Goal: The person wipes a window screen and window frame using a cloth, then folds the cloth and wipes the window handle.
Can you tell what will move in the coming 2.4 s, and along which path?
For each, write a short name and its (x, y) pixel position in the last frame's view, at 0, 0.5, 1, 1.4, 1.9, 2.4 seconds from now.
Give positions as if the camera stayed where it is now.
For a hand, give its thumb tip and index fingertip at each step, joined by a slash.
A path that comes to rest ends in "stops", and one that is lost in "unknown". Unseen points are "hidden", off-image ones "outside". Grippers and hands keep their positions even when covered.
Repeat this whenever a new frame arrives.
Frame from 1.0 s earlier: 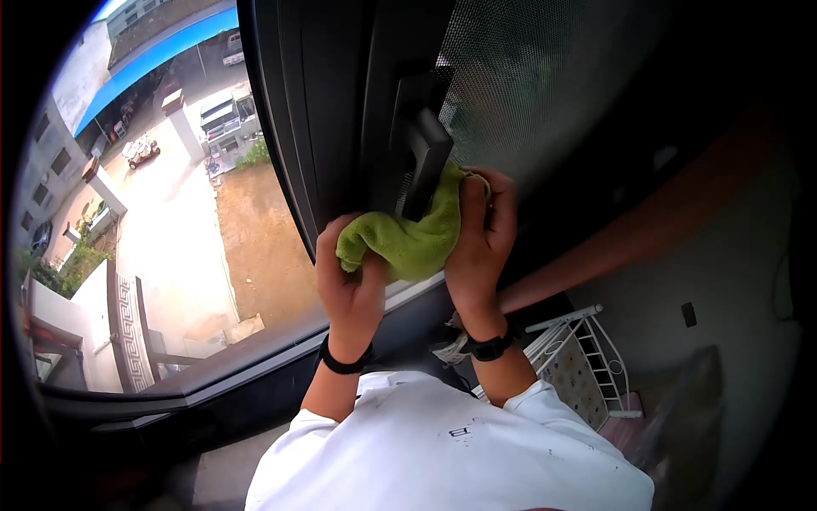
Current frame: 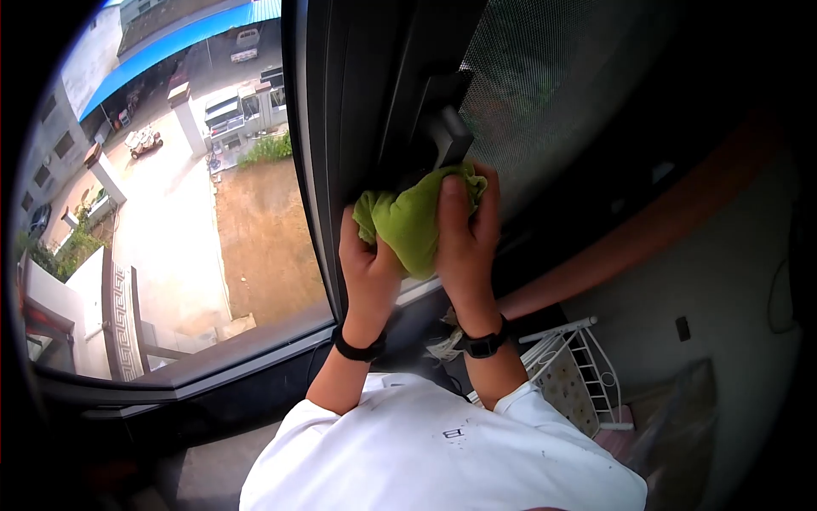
left hand: (393, 219)/(385, 195) (396, 222)/(387, 204) (396, 232)/(385, 213) (409, 233)/(399, 213) (425, 241)/(422, 223) (449, 233)/(456, 206)
right hand: (450, 178)/(455, 162) (462, 178)/(446, 184) (467, 185)/(445, 186) (452, 202)/(460, 171) (407, 212)/(468, 162) (402, 188)/(479, 120)

